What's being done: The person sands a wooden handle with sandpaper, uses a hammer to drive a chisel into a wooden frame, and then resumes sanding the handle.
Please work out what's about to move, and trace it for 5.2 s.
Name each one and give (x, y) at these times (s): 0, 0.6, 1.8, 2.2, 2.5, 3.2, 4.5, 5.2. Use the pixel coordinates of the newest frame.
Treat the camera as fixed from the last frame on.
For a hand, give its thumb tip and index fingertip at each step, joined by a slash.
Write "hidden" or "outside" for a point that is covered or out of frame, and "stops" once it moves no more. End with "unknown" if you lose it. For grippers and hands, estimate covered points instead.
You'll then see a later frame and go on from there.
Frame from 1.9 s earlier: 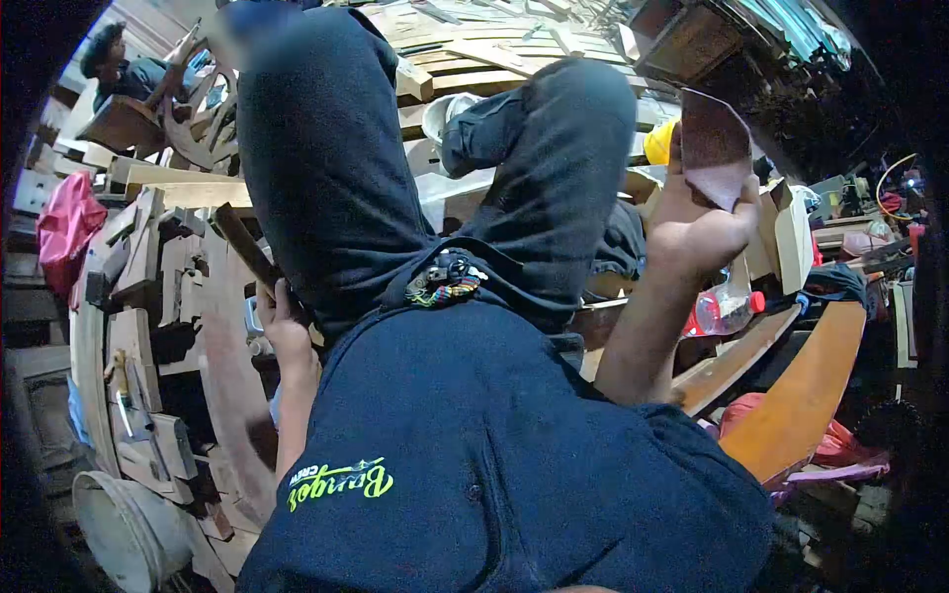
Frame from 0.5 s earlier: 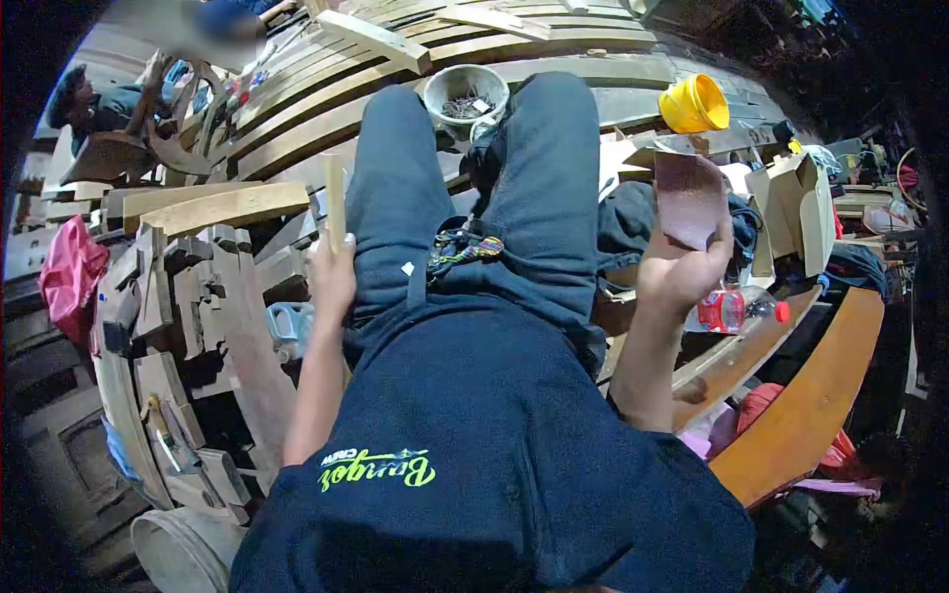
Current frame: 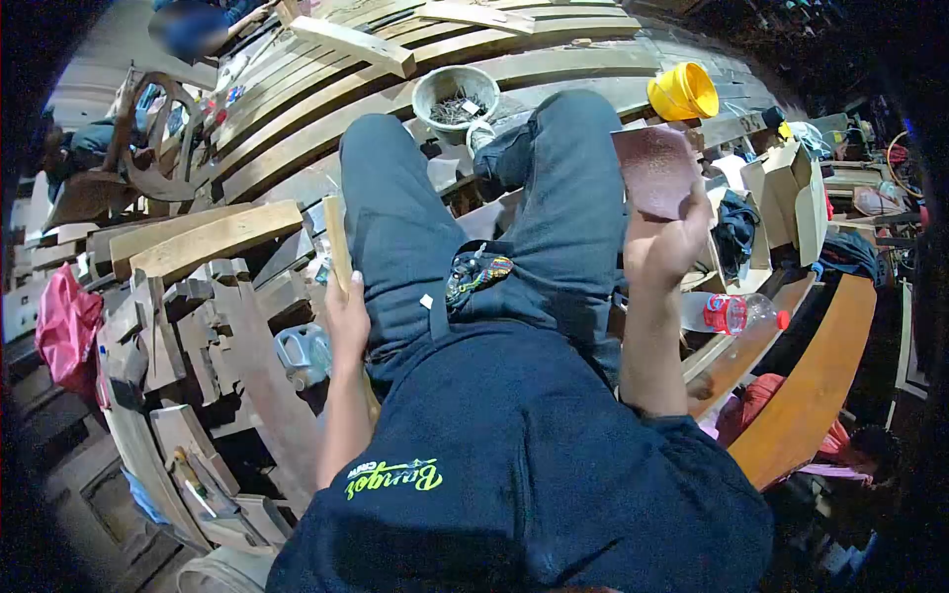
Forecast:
light wooden handle: (340, 255) (336, 252) (397, 148) (474, 139) (489, 144) (486, 147) (471, 154) (458, 139)
reddish sandpaper sheet: (655, 170) (571, 110) (463, 144) (483, 117) (506, 124) (495, 136) (480, 131) (474, 127)
left hand: (354, 270)/(348, 260) (349, 267)/(344, 258) (402, 167)/(397, 166) (475, 151)/(458, 150) (503, 160)/(491, 171) (485, 162)/(469, 161) (480, 179)/(471, 178) (458, 161)/(444, 156)
right hand: (701, 178)/(681, 143) (619, 102)/(591, 77) (490, 129)/(468, 128) (509, 102)/(491, 108) (508, 95)/(506, 111) (488, 112)/(495, 120) (467, 112)/(477, 119) (460, 106)/(471, 113)

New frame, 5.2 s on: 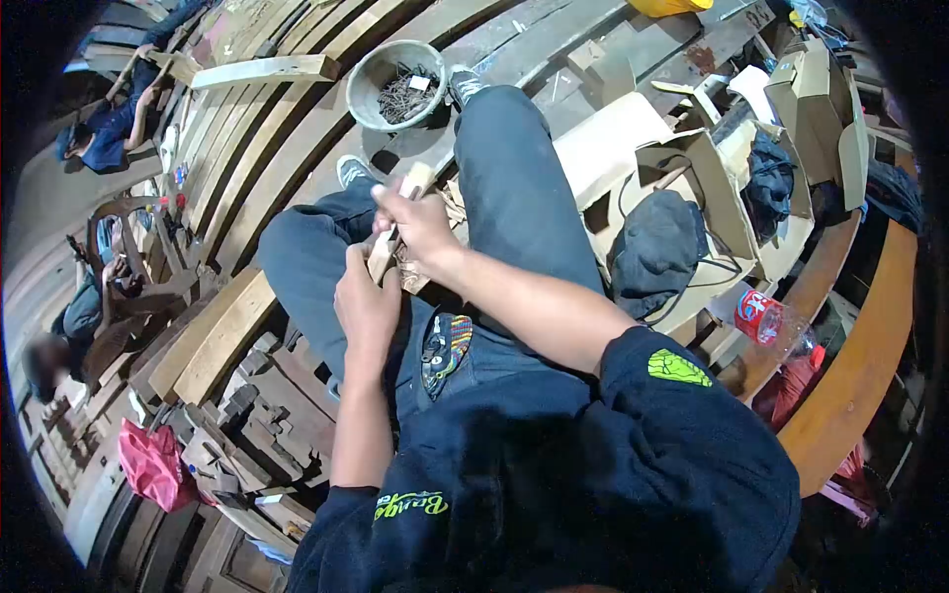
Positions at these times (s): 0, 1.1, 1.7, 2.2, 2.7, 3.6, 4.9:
light wooden handle: (387, 240) (392, 303) (381, 251) (377, 245) (391, 229) (398, 235) (403, 235)
reddish sandpaper sheet: (397, 219) (389, 268) (383, 226) (384, 212) (403, 198) stops
left hand: (400, 263)/(383, 259) (428, 323)/(424, 316) (411, 279)/(399, 275) (394, 268)/(376, 257) (401, 250)/(383, 245) (419, 265)/(401, 262) (433, 262)/(418, 258)
right hand: (369, 199)/(386, 201) (345, 294)/(364, 277) (353, 206)/(371, 208) (351, 196)/(364, 202) (373, 180)/(385, 186) (370, 186)/(387, 187) (373, 186)/(399, 186)

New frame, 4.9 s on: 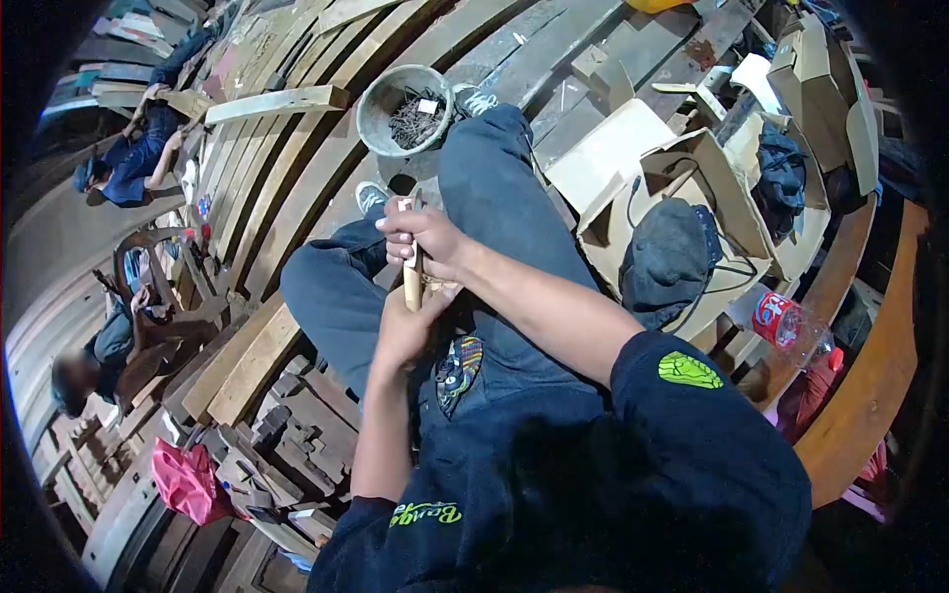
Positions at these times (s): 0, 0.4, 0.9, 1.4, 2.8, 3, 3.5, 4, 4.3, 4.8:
light wooden handle: (412, 267) (412, 268) (411, 285) (408, 284) (403, 266) (413, 274) (409, 277) (362, 205) (331, 225) (336, 198)
reddish sandpaper sheet: (411, 237) (411, 234) (413, 248) (409, 242) (411, 231) (413, 239) (411, 235) (392, 191) (371, 204) (373, 188)
left hand: (444, 290)/(430, 286) (435, 294)/(423, 295) (441, 304)/(435, 311) (435, 293)/(426, 300) (425, 289)/(404, 285) (433, 303)/(426, 317) (435, 311)/(430, 319) (417, 242)/(404, 225) (372, 224)/(368, 226) (383, 207)/(380, 220)
right hand: (378, 224)/(403, 222) (383, 216)/(404, 217) (379, 229)/(400, 229) (384, 224)/(403, 223) (384, 213)/(399, 214) (388, 219)/(407, 219) (393, 199)/(404, 210) (363, 204)/(387, 190) (452, 130)/(453, 105) (525, 309)/(508, 275)

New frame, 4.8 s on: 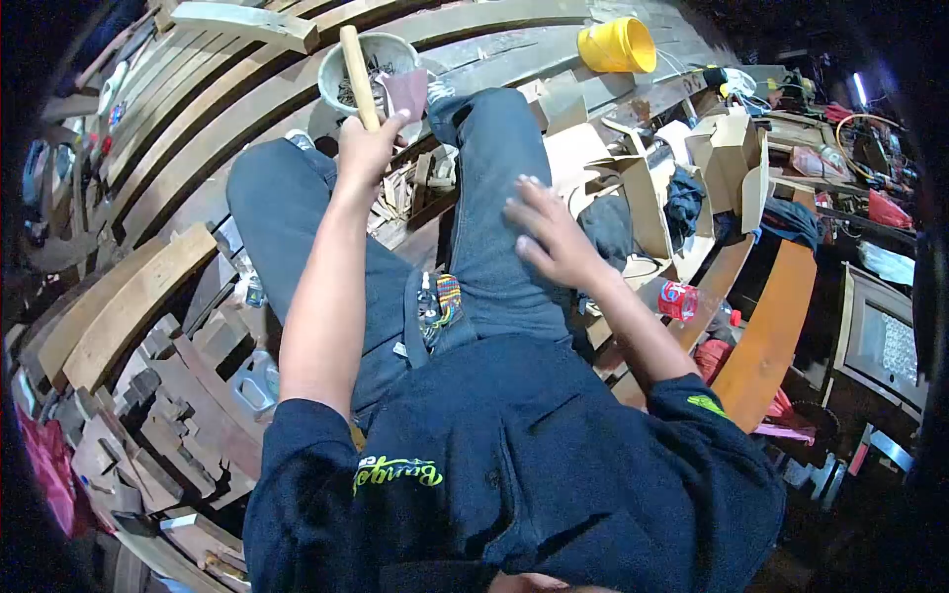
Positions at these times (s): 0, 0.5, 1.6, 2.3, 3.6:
light wooden handle: (360, 89) (363, 93) (369, 100) (371, 99) (382, 99)
reddish sandpaper sheet: (405, 95) (404, 99) (406, 109) (412, 105) (422, 105)
right hand: (523, 238)/(515, 206) (493, 194)/(477, 153) (534, 179)/(513, 157) (543, 131)/(549, 100) (499, 169)/(509, 124)

